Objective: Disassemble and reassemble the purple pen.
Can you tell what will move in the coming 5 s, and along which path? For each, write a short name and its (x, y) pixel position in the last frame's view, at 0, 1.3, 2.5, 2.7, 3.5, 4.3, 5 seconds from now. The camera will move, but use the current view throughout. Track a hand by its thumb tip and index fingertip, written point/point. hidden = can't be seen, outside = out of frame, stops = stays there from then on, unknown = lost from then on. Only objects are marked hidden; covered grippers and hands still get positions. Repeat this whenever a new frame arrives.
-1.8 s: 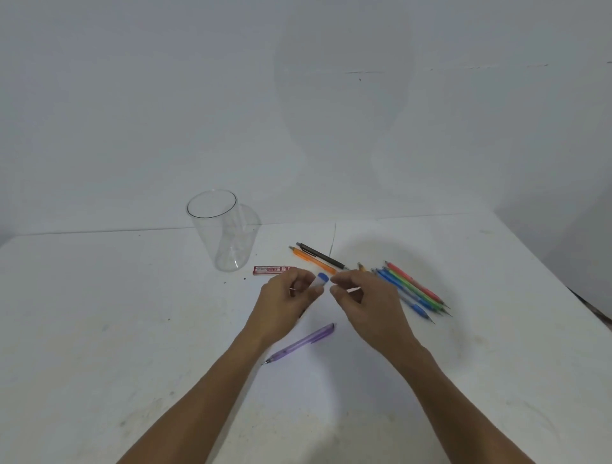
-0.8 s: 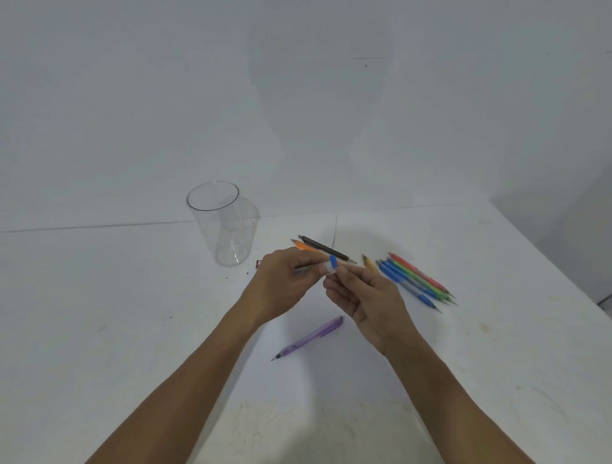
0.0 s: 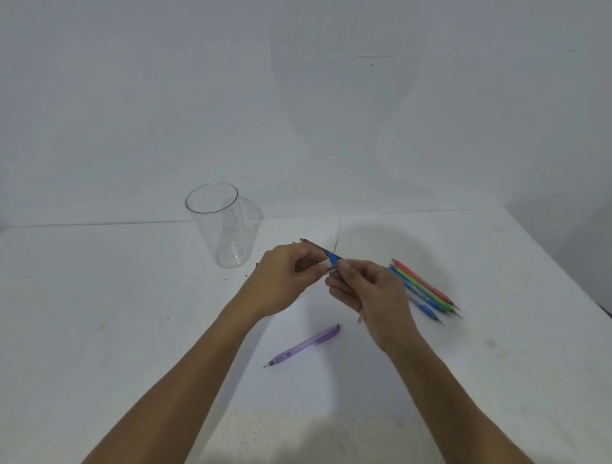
purple mechanical pencil: (303, 345) (303, 345) (303, 345) (303, 345) (303, 345) (310, 313) (316, 282)
lead case with blue cap: (321, 263) (321, 270) (316, 287) (315, 298) hidden hidden (320, 300)
thin pencil lead: hidden (346, 257) (359, 260) (359, 264) (349, 276) (348, 292) (357, 259)
left hand: (331, 260)/(332, 264) (336, 267)/(334, 263) (328, 288)/(327, 268) (328, 299)/(327, 273) (341, 284)/(340, 284) (347, 317)/(337, 298) (336, 274)/(336, 267)
right hand: (345, 265)/(337, 263) (354, 242)/(356, 251) (375, 250)/(366, 256) (370, 254)/(363, 261) (359, 260)/(359, 268) (355, 284)/(352, 283) (374, 250)/(369, 249)

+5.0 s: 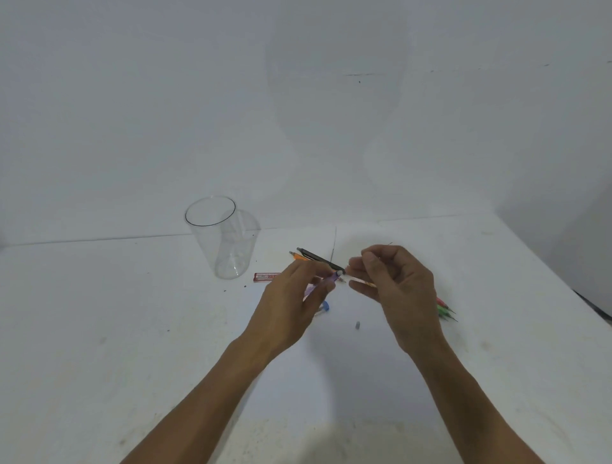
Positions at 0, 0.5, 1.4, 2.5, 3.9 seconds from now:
purple mechanical pencil: (314, 290) (315, 279) (313, 283) (318, 317) (319, 302)
small translucent pencil cap: (358, 326) (358, 326) (358, 326) hidden (344, 291)
left hand: (332, 281)/(332, 275) (332, 272)/(332, 265) (332, 275)/(333, 269) (341, 310)/(337, 303) (339, 295)/(339, 292)
right hand: (368, 257)/(363, 256) (354, 254)/(348, 248) (338, 264)/(334, 255) (355, 320)/(354, 313) (351, 289)/(346, 282)

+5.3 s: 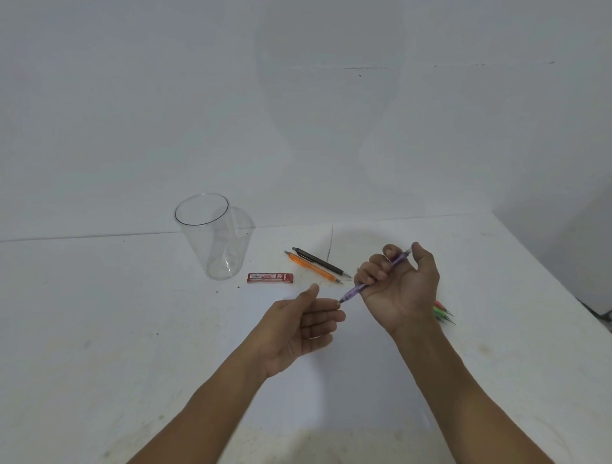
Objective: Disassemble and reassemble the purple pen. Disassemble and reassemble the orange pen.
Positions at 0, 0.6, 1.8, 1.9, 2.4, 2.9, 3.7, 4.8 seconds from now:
purple mechanical pencil: (375, 276) (376, 277) (376, 276) (376, 276) (378, 276) (372, 269) (376, 304) hidden
orange mechanical pencil: (314, 267) (314, 267) (314, 267) (314, 267) (314, 267) (314, 267) (314, 267) (303, 258)
small translucent pencil cap: (408, 252) (411, 257) (413, 258) (412, 258) (414, 258) (396, 240) hidden hidden
left hand: (320, 286)/(340, 307) (318, 284)/(338, 304) (316, 279)/(341, 302) (317, 279)/(340, 302) (318, 279)/(343, 302) (344, 303)/(350, 307) (333, 323)/(334, 302) (323, 323)/(306, 292)
right hand: (409, 244)/(388, 257) (410, 249)/(398, 262) (413, 250)/(401, 261) (412, 251)/(400, 261) (413, 250)/(401, 261) (385, 246)/(376, 240) (357, 291)/(363, 283) (307, 259)/(312, 259)

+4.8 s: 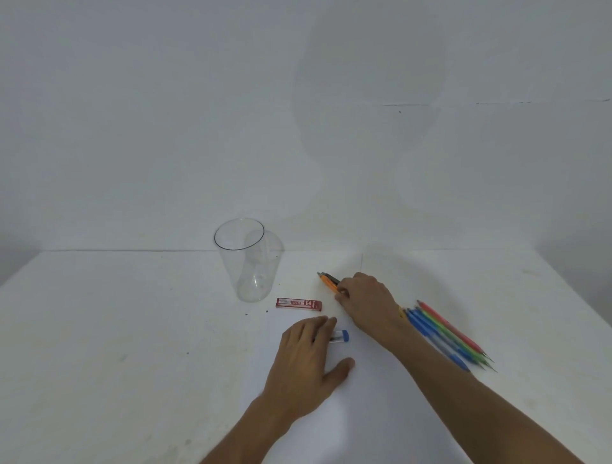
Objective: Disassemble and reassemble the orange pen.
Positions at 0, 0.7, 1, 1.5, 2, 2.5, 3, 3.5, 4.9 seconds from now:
orange mechanical pencil: (335, 288) (381, 330) (374, 347) (363, 360) (358, 358) (345, 363) (346, 365) (348, 365) (346, 375)
small dark eraser plug: hidden hidden hidden hidden hidden (365, 350) (365, 355) (367, 354) (377, 370)
left hand: (353, 359)/(335, 323) (342, 362)/(349, 326) (343, 363)/(356, 321) (367, 362)/(373, 352) (361, 358)/(367, 335) (359, 352)/(360, 341) (360, 358)/(360, 345) (361, 358)/(362, 344) (362, 370)/(356, 360)
right hand: (338, 288)/(342, 287) (373, 326)/(399, 292) (363, 343)/(393, 306) (371, 341)/(369, 329) (375, 350)/(367, 342) (379, 343)/(371, 339) (379, 349)/(375, 343) (379, 345)/(377, 333) (379, 363)/(375, 355)

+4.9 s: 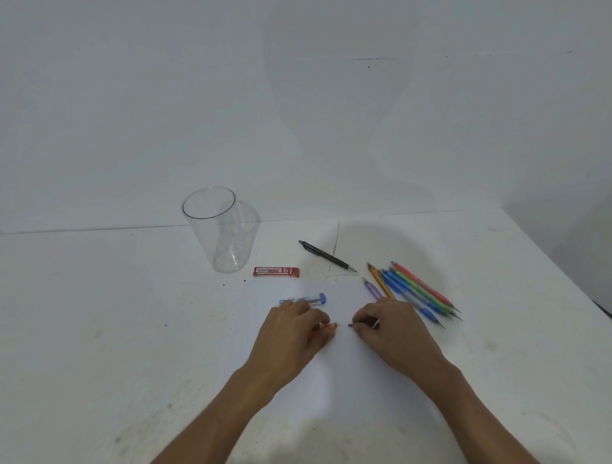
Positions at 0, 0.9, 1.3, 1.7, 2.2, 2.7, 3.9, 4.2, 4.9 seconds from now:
orange mechanical pencil: (318, 329) (298, 319) stops
lead case with blue cap: (303, 300) (313, 289) (320, 281) (317, 283) (322, 264) (321, 260) (318, 276) (318, 277) (311, 266)
left hand: (337, 327)/(332, 319) (320, 284)/(313, 284) (325, 264)/(327, 263) (324, 267)/(330, 267) (324, 256)/(330, 259) (327, 255)/(325, 257) (327, 265)/(336, 251) (324, 267)/(333, 250) (322, 266)/(325, 247)
right hand: (354, 320)/(350, 314) (342, 287)/(336, 282) (339, 272)/(340, 260) (339, 274)/(335, 257) (336, 277)/(326, 273) (339, 273)/(329, 269) (349, 253)/(346, 256) (362, 242)/(358, 248) (381, 242)/(372, 244)

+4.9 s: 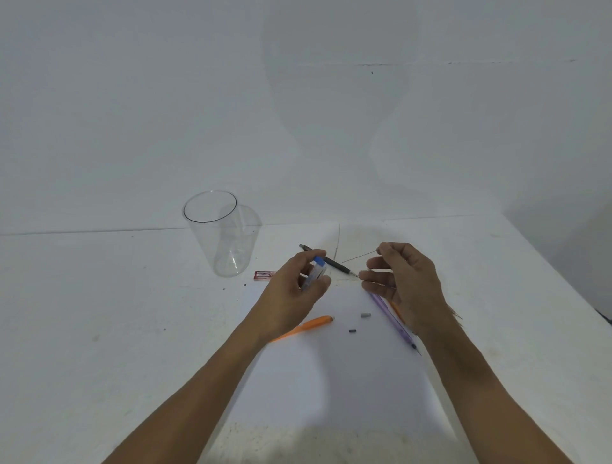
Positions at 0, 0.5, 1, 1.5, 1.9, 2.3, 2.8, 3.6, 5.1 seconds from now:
orange mechanical pencil: (299, 329) (299, 329) (299, 329) (299, 329) (299, 329) (299, 329) (321, 323) (328, 266) (326, 276)
lead case with blue cap: (314, 273) (317, 277) (317, 294) hidden hidden hidden (325, 296) stops
thin pencil lead: (359, 257) (360, 264) (356, 276) (354, 285) (353, 282) (345, 284) (351, 293) hidden hidden
left hand: (324, 272)/(327, 252) (325, 276)/(327, 253) (324, 296)/(325, 281) (343, 277)/(344, 285) (343, 287)/(343, 291) (344, 285)/(344, 289) (333, 313)/(324, 303) (337, 269)/(340, 258) (339, 275)/(341, 266)
right hand: (384, 248)/(374, 250) (380, 257)/(372, 260) (378, 265)/(370, 270) (367, 268)/(365, 275) (364, 267)/(361, 271) (351, 285)/(344, 285) (360, 284)/(356, 284) (369, 261)/(367, 258) (350, 272)/(348, 262)

